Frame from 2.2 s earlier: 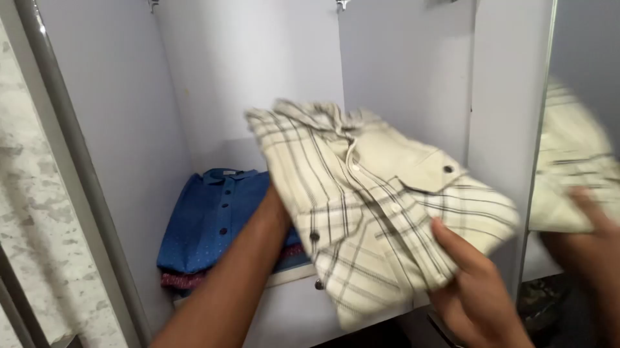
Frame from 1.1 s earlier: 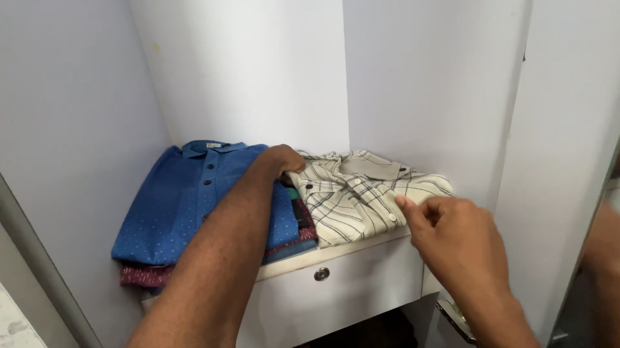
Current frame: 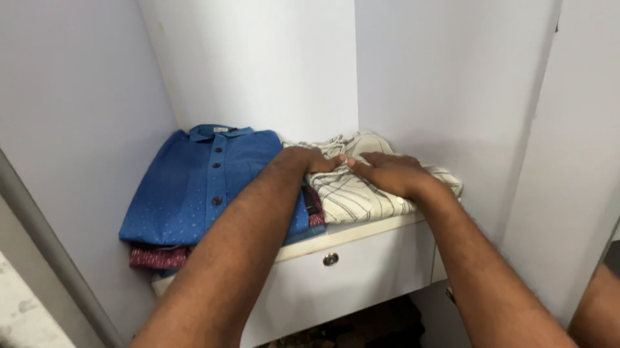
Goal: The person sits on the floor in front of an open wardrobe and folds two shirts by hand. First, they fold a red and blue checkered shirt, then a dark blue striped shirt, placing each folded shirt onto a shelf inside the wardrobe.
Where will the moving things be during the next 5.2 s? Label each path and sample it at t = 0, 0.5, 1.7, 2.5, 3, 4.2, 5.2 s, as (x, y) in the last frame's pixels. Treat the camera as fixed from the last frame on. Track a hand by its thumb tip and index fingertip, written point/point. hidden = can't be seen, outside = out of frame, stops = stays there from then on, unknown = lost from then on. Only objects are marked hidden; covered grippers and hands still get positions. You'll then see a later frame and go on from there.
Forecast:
cream plaid shirt: (366, 186) (370, 185) (375, 207) outside stops
left hand: (348, 162)/(318, 162) (343, 226)/(305, 204) (318, 218)/(308, 221) outside outside outside outside
right hand: (347, 165)/(367, 157) (352, 164)/(368, 157) (321, 260)/(329, 226) outside outside outside outside

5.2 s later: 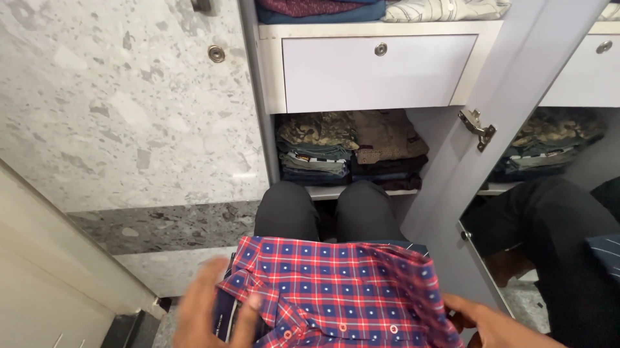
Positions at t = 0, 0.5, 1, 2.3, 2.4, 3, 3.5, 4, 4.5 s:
red and blue checkered shirt: (334, 304) (362, 286) (361, 303) (339, 296) (342, 296) stops
right hand: (439, 339)/(429, 308) (434, 257)/(421, 264) (468, 274)/(455, 277) (357, 307)/(358, 291) (359, 305)/(358, 293) (355, 295)/(356, 287) (357, 299)/(361, 291) (357, 303)/(359, 297) (359, 304)/(361, 297)

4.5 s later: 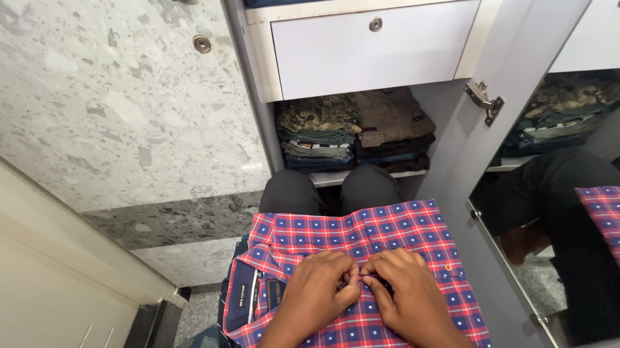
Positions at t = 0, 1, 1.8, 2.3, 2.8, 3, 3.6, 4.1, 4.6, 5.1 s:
red and blue checkered shirt: (354, 276) (354, 277) (355, 280) (354, 278) (352, 276) (349, 280) (344, 280) (341, 280) stops
left hand: (357, 281)/(347, 278) (356, 276)/(351, 277) (362, 286)/(350, 279) (358, 281)/(349, 282) (358, 274)/(351, 274) (365, 277)/(354, 275) (398, 277)/(397, 272) (407, 282)/(401, 271) (403, 265)/(403, 260) (407, 278)/(407, 268)
right hand: (366, 281)/(368, 274) (366, 281)/(371, 275) (369, 294)/(365, 273) (368, 287)/(368, 277) (370, 282)/(374, 269) (397, 284)/(399, 266) (417, 288)/(419, 271) (417, 280)/(422, 272) (416, 268)/(416, 264) (418, 282)/(421, 268)

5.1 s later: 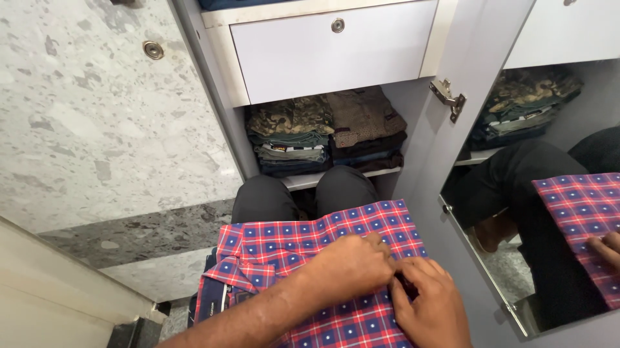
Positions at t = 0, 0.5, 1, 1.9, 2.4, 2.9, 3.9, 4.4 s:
red and blue checkered shirt: (315, 285) (320, 285) (321, 287) (328, 281) stops
left hand: (382, 279)/(382, 268) (386, 283)/(373, 274) (376, 280)/(370, 283) (421, 271)/(420, 260) (418, 254)/(418, 251) (419, 268)/(426, 259) (437, 258)/(422, 257) (439, 263)/(435, 263)
right hand: (393, 282)/(395, 268) (390, 283)/(389, 271) (389, 281)/(393, 270) (431, 278)/(429, 260) (431, 262)/(431, 253) (438, 268)/(439, 256) (438, 266)/(436, 257) (444, 266)/(441, 254)

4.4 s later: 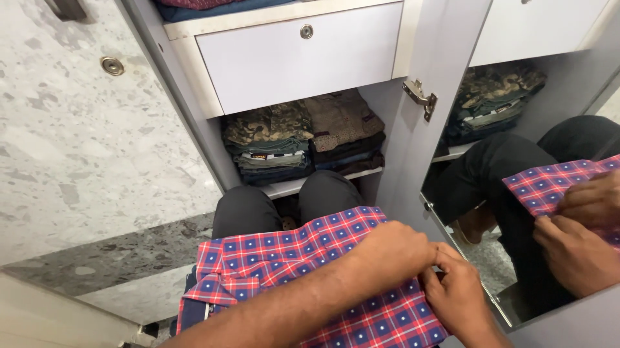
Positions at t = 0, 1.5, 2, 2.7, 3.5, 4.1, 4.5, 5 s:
red and blue checkered shirt: (312, 292) (309, 290) (301, 285) (305, 282) (314, 289) (314, 288) (313, 295) (309, 300)
left hand: (417, 262)/(413, 262) (411, 271)/(407, 263) (413, 281)/(412, 277) (407, 272)/(393, 252) (399, 269)/(392, 269) (390, 268)/(381, 264) (276, 300)/(278, 268) (174, 309)/(176, 294)
right hand: (423, 264)/(419, 253) (413, 276)/(411, 256) (415, 282)/(406, 268) (409, 274)/(407, 263) (409, 271)/(406, 269) (412, 263)/(410, 264) (413, 264)/(413, 263) (415, 258)/(414, 253)

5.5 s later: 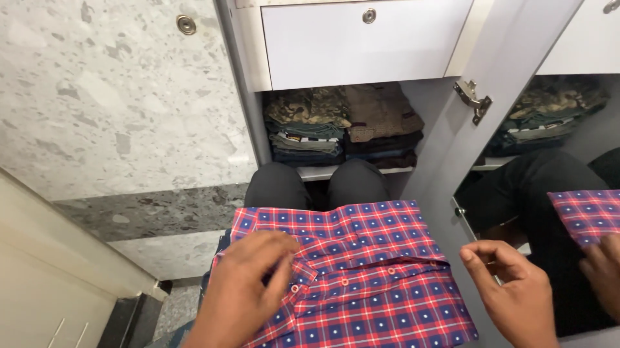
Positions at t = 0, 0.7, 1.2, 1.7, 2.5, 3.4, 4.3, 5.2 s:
left hand: (282, 259)/(286, 244) (348, 250)/(325, 252) (429, 272)/(426, 261) (430, 270)/(430, 260) (428, 255)/(423, 254) (429, 263)/(430, 258) stops
right hand: (467, 254)/(467, 250) (437, 271)/(445, 259) (438, 275)/(438, 259) (437, 270)/(437, 258) (440, 275)/(441, 263) (436, 270)/(443, 256) (441, 274)/(442, 263) (438, 274)/(440, 263)

